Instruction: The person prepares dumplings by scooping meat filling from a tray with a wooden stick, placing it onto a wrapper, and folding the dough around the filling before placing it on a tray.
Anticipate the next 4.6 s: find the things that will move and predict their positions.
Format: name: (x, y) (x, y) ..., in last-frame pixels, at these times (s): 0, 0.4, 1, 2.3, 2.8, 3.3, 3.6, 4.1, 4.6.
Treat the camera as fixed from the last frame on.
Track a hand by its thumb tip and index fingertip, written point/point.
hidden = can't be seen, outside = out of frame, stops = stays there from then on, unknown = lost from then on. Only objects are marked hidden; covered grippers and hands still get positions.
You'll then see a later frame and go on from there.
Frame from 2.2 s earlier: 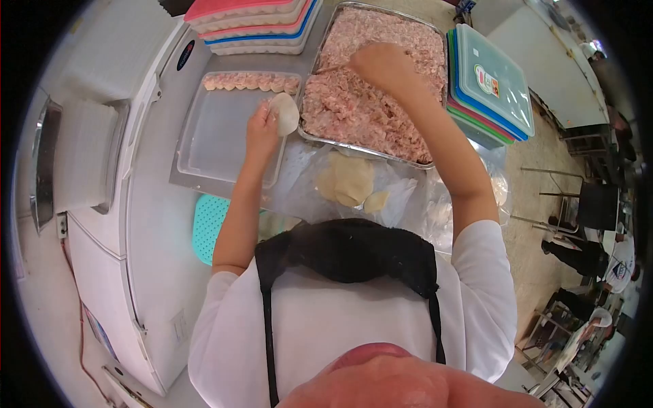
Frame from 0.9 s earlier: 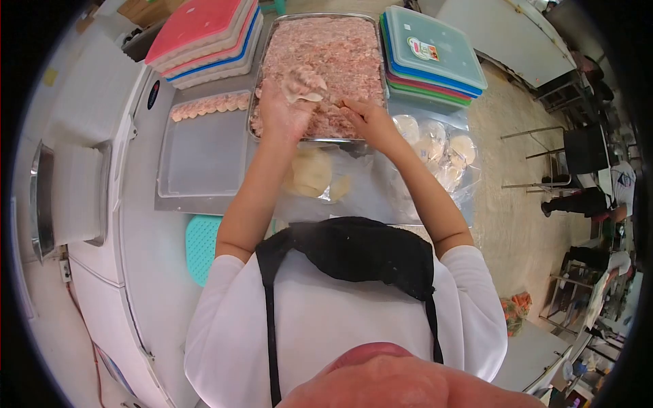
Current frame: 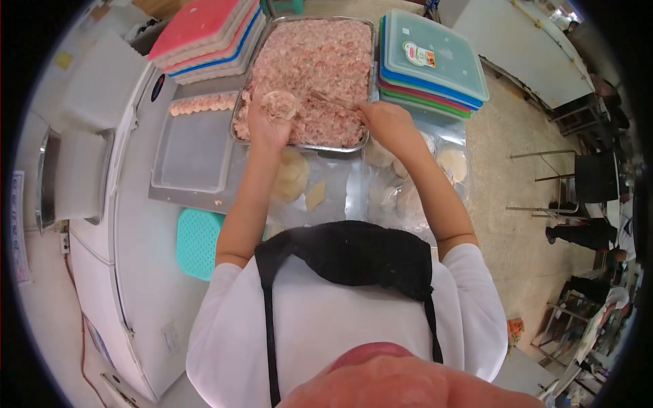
wooden-handled filling spreader: (339, 101) (306, 107) (321, 110) (294, 118) (263, 136) (311, 164) (330, 154) (352, 84) (329, 123)
round dumpling wrapper: (280, 105) (280, 99) (280, 101) (254, 119) (190, 130) (227, 115) (233, 109) (228, 112) (228, 112)
left hand: (262, 95)/(277, 89) (253, 80)/(272, 77) (295, 121)/(303, 92) (269, 132)/(268, 106) (197, 141)/(198, 126) (232, 122)/(225, 102) (235, 120)/(232, 100) (262, 163)/(264, 145) (277, 172)/(279, 164)
right hand: (362, 119)/(359, 111) (345, 121)/(334, 109) (346, 121)/(338, 114) (324, 127)/(325, 116) (272, 147)/(275, 139) (310, 187)/(312, 179) (329, 171)/(330, 168) (371, 91)/(382, 95) (337, 126)/(345, 130)

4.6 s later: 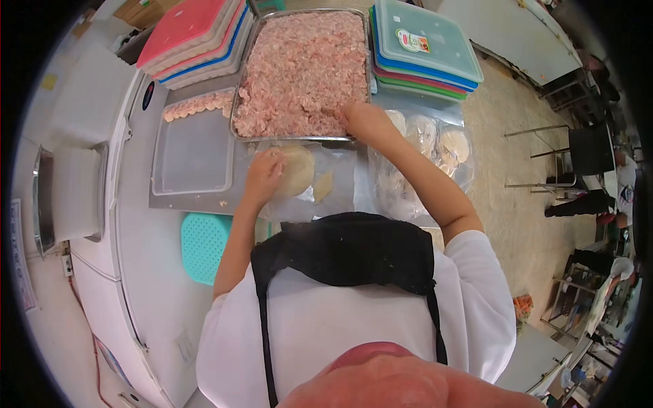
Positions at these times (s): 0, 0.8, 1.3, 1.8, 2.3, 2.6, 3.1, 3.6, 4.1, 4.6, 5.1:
wooden-handled filling spreader: (333, 112) (328, 102) (295, 100) (304, 99) (296, 119) (290, 105) (306, 116) (322, 112) (292, 104) (294, 108) (352, 115)
round dumpling wrapper: (291, 166) (277, 104) (266, 93) (256, 86) (256, 100) (260, 95) (249, 99) (264, 99) (263, 101) (245, 104) (214, 114)
left hand: (283, 167)/(284, 158) (269, 96)/(278, 92) (242, 76)/(271, 66) (240, 73)/(258, 65) (267, 114)/(276, 100) (277, 103)/(276, 87) (267, 110)/(268, 71) (278, 111)/(277, 94) (270, 115)/(268, 87) (257, 114)/(251, 93) (219, 116)/(212, 105)
right hand: (341, 115)/(349, 119) (330, 97)/(325, 112) (325, 123)/(324, 114) (314, 109)/(313, 101) (305, 131)/(304, 123) (315, 123)/(310, 110) (327, 132)/(326, 122) (339, 127)/(334, 118) (325, 124)/(323, 113) (314, 118)/(314, 107) (355, 125)/(353, 120)

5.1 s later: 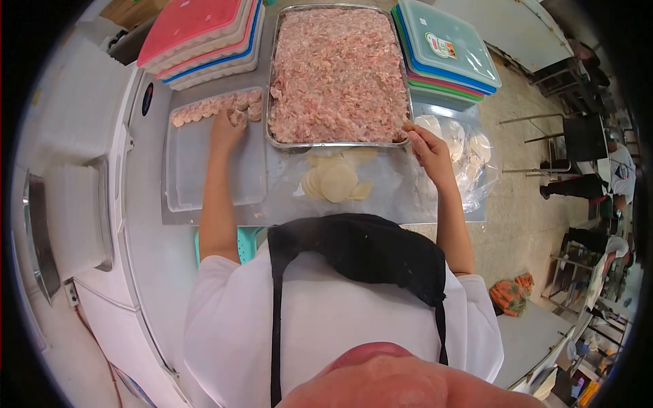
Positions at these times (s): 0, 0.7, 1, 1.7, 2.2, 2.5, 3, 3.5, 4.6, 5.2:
wooden-handled filling spreader: (406, 124) (398, 130) (400, 132) (401, 86) (360, 120) (353, 137) (360, 100) (364, 101) (336, 137) (353, 110)
round dumpling wrapper: hidden hidden hidden hidden (329, 161) (328, 154) (285, 116) (306, 92) (290, 167) (295, 97)
left hand: (243, 119)/(232, 106) (235, 104)/(232, 96) (241, 104)/(243, 94) (368, 176)/(372, 168) (326, 161)/(329, 155) (321, 152)/(323, 146) (280, 112)/(280, 104) (293, 84)/(303, 77) (266, 153)/(287, 145) (259, 84)/(286, 76)
right hand: (411, 135)/(405, 129) (403, 138)/(397, 131) (406, 142)/(400, 136) (425, 93)/(430, 99) (376, 124)/(385, 125) (369, 138)/(378, 140) (372, 108)/(383, 110) (378, 108)/(372, 113) (350, 137)/(360, 137) (383, 121)/(379, 114)

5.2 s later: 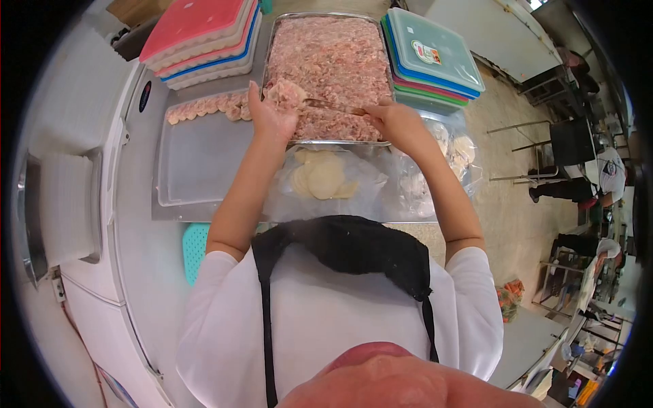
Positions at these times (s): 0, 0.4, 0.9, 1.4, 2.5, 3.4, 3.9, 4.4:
wooden-handled filling spreader: (339, 107) (334, 104) (394, 118) (358, 106) (407, 109) (292, 148) (354, 165) (363, 163)
round dumpling wrapper: (286, 96) (302, 94) (335, 100) (321, 107) (331, 115) (230, 136) (217, 120) (222, 114)
left hand: (253, 82)/(278, 76) (271, 71)/(299, 68) (351, 113)/(341, 78) (350, 110)/(340, 93) (351, 125)/(342, 90) (240, 151)/(241, 131) (220, 125)/(209, 104) (222, 120)/(213, 95)
right hand: (367, 117)/(364, 111) (373, 120)/(366, 111) (411, 124)/(401, 121) (391, 117)/(385, 110) (428, 120)/(418, 113) (308, 157)/(307, 144) (359, 185)/(354, 178) (362, 181)/(361, 172)

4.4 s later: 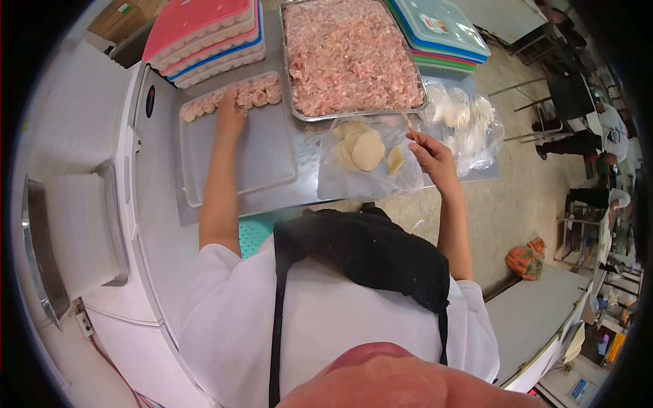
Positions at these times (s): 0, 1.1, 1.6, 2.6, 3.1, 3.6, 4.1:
wooden-handled filling spreader: (410, 128) (392, 63) (384, 91) (383, 103) (388, 56) (388, 64) (421, 66)
round dumpling wrapper: hidden (376, 138) (360, 106) (366, 121) (361, 57) (335, 63) (374, 59)
left hand: (246, 107)/(233, 83) (374, 141)/(372, 137) (352, 105)/(347, 95) (361, 117)/(361, 112) (335, 40)/(347, 36) (304, 46)/(329, 40) (386, 65)/(366, 35)
right hand: (413, 144)/(408, 137) (409, 70)/(410, 70) (396, 92)/(402, 94) (395, 100)/(399, 104) (397, 61)/(390, 63) (416, 78)/(411, 69) (437, 71)/(427, 69)

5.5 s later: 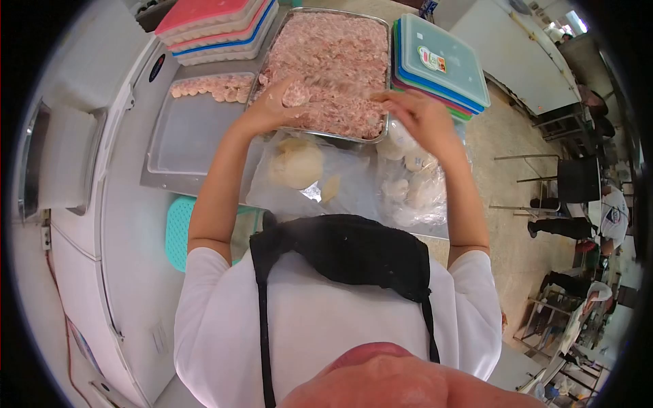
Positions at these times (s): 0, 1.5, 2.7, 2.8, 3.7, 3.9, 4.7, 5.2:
wooden-handled filling spreader: (359, 94) (344, 138) (393, 133) (390, 134) (372, 90) (378, 83) (381, 138) (358, 88)
round dumpling wrapper: (295, 96) (208, 95) stops
round dumpling wrapper: hidden hidden (343, 173) (332, 159) (311, 148) (296, 144) (339, 155) (306, 90)
left hand: (306, 109)/(299, 80) (217, 97)/(212, 72) (326, 161)/(334, 162) (320, 153)/(332, 152) (312, 141)/(316, 134) (299, 137)/(300, 140) (343, 150)/(344, 147) (293, 81)/(303, 76)
right hand: (389, 110)/(385, 100) (345, 147)/(344, 150) (409, 134)/(415, 140) (404, 137)/(406, 144) (383, 94)/(395, 98) (393, 85)/(407, 87) (392, 141)/(397, 147) (370, 98)/(363, 106)

